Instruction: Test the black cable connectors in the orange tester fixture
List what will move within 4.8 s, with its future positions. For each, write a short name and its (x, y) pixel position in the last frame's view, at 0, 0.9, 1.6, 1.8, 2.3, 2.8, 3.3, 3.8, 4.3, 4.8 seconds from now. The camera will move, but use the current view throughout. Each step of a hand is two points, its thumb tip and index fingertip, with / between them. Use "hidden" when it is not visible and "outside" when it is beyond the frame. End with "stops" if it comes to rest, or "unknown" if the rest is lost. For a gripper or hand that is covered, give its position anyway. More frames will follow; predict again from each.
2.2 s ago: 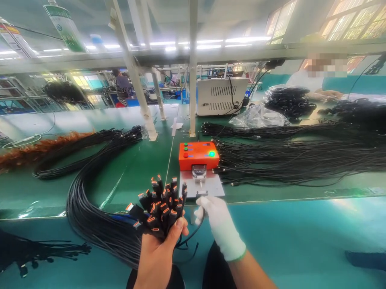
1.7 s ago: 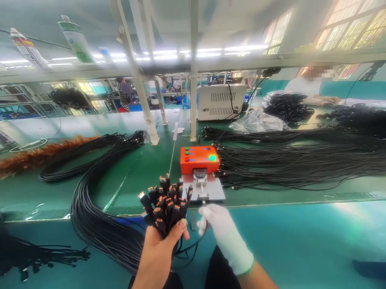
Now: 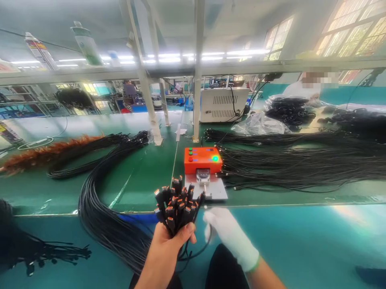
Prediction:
bundle of black cables: (175, 210) (170, 215) (171, 212) (174, 214) (164, 214) (170, 214) (170, 213) (178, 212) (166, 217) (169, 216)
black cable with connector: (207, 243) (207, 237) (205, 235) (211, 246) hidden hidden hidden hidden hidden hidden
black cable with connector: hidden hidden hidden hidden (209, 235) (204, 230) (203, 228) (214, 238) hidden hidden
left hand: (195, 221)/(196, 212) (192, 222)/(190, 214) (192, 223)/(188, 213) (191, 225)/(188, 220) (186, 218)/(187, 221) (190, 220)/(190, 222) (189, 219)/(188, 212) (197, 225)/(195, 226) (190, 220)/(191, 226) (191, 220)/(188, 222)
right hand: (207, 210)/(209, 219) (206, 200)/(202, 209) (206, 201)/(201, 209) (214, 215)/(216, 225) (210, 205)/(209, 216) (205, 200)/(206, 210) (204, 198)/(205, 207) (215, 207)/(216, 208) (211, 203)/(206, 212) (205, 198)/(202, 205)

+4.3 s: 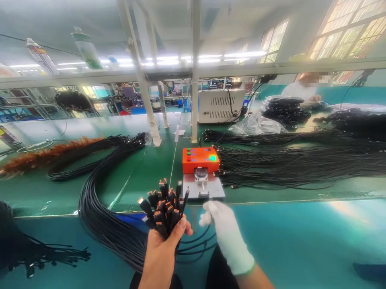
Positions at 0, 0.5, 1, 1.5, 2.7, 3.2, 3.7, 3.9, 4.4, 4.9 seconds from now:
bundle of black cables: (165, 214) (168, 213) (170, 210) (175, 215) (176, 211) (167, 211) (173, 211) (172, 213) (175, 211) (167, 208)
black cable with connector: hidden hidden hidden (198, 222) (209, 234) hidden hidden hidden hidden hidden
left hand: (188, 217)/(189, 222) (189, 216)/(186, 218) (189, 218)/(190, 226) (191, 219)/(189, 214) (192, 222)/(192, 214) (189, 217)/(189, 216) (190, 217)/(185, 206) (189, 219)/(187, 209) (192, 221)/(189, 219) (187, 213)/(188, 214)
right hand: (209, 201)/(204, 210) (203, 196)/(200, 203) (202, 201)/(200, 211) (207, 203)/(200, 206) (211, 208)/(213, 215) (208, 202)/(203, 210) (204, 197)/(201, 204) (204, 197)/(201, 203) (212, 212)/(213, 211) (212, 205)/(209, 215)

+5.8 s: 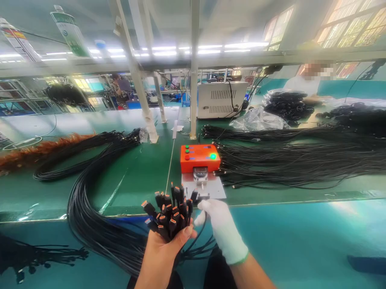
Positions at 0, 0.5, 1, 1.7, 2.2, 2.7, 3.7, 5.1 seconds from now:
black cable with connector: (201, 231) (208, 246) (200, 239) (199, 232) (199, 232) (203, 238) (200, 230) (204, 239)
left hand: (193, 225)/(186, 209) (193, 230)/(191, 225) (190, 232)/(189, 228) (193, 227)/(187, 209) (194, 226)/(189, 210) (195, 229)/(190, 224) (194, 225)/(189, 206) (192, 226)/(190, 226)
right hand: (202, 200)/(199, 212) (207, 216)/(208, 228) (205, 206)/(198, 212) (205, 198)/(199, 204) (206, 199)/(198, 204) (202, 207)/(206, 218) (199, 200)/(199, 207) (205, 204)/(200, 210)

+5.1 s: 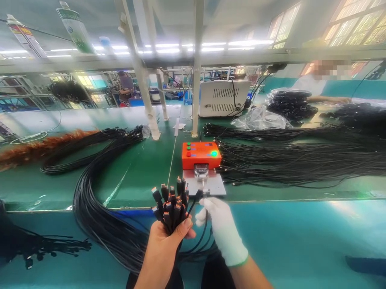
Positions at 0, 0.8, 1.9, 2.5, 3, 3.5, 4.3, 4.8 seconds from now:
bundle of black cables: (172, 211) (172, 210) (169, 209) (174, 212) (163, 214) (168, 212) (177, 209) (167, 209)
black cable with connector: (204, 232) (208, 243) (204, 231) (211, 234) hidden hidden hidden hidden
black cable with connector: hidden hidden hidden hidden (207, 235) (202, 228) hidden hidden
black cable with connector: hidden hidden hidden hidden hidden hidden (192, 204) (204, 229)
left hand: (192, 218)/(191, 219) (188, 218)/(188, 232) (188, 218)/(188, 218) (188, 220)/(190, 221) (181, 219)/(185, 224) (185, 220)/(187, 223) (193, 220)/(192, 223) (186, 214)/(185, 213)
right hand: (205, 199)/(201, 205) (207, 208)/(208, 219) (204, 198)/(201, 204) (214, 211)/(216, 221) (211, 201)/(207, 211) (203, 196)/(200, 203) (206, 206)/(201, 202) (208, 200)/(205, 209)

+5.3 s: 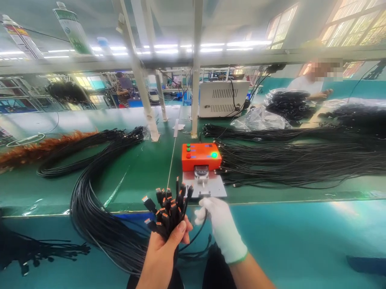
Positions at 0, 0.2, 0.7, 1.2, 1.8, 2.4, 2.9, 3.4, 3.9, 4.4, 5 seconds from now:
bundle of black cables: (168, 214) (168, 212) (183, 215) (164, 215) (165, 215) (181, 215) (169, 212) (164, 214) (174, 213) (161, 213) (164, 215)
black cable with connector: hidden hidden (199, 211) (204, 233) (201, 230) hidden hidden hidden hidden hidden hidden
black cable with connector: hidden hidden hidden hidden hidden (197, 217) (200, 234) (200, 230) hidden hidden hidden
left hand: (187, 220)/(188, 221) (187, 220)/(187, 217) (196, 227)/(196, 233) (184, 221)/(186, 225) (185, 225)/(185, 227) (194, 226)/(194, 230) (185, 222)/(186, 241) (181, 218)/(180, 211) (188, 221)/(188, 245) (179, 217)/(184, 225) (182, 218)/(185, 217)
right hand: (204, 198)/(201, 204) (204, 198)/(200, 204) (209, 208)/(205, 198) (205, 202)/(207, 211) (203, 198)/(203, 206) (203, 217)/(199, 209) (207, 202)/(202, 208) (206, 197)/(200, 204) (211, 211)/(211, 208) (209, 204)/(204, 213) (206, 198)/(200, 204)

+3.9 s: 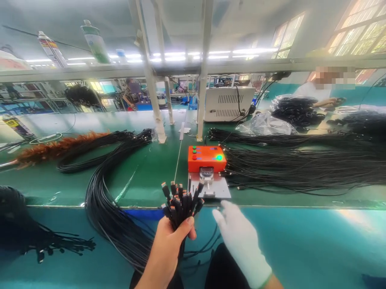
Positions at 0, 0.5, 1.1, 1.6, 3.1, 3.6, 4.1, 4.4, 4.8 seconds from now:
bundle of black cables: (181, 208) (169, 207) (172, 209) (179, 207) (175, 209) (179, 208) (166, 206) (171, 207) (176, 208)
left hand: (194, 215)/(194, 237) (186, 212)/(189, 220) (188, 213)/(190, 213) (192, 214)/(192, 233) (191, 213)/(192, 213) (194, 215)/(195, 232) (183, 212)/(185, 213) (187, 211)/(189, 214) (191, 213)/(192, 221)
right hand: (215, 210)/(215, 207) (214, 203)/(208, 210) (210, 197)/(205, 203) (212, 208)/(211, 210) (207, 199)/(204, 204) (211, 209)/(211, 206) (214, 201)/(209, 209) (212, 201)/(206, 206) (210, 198)/(204, 202)

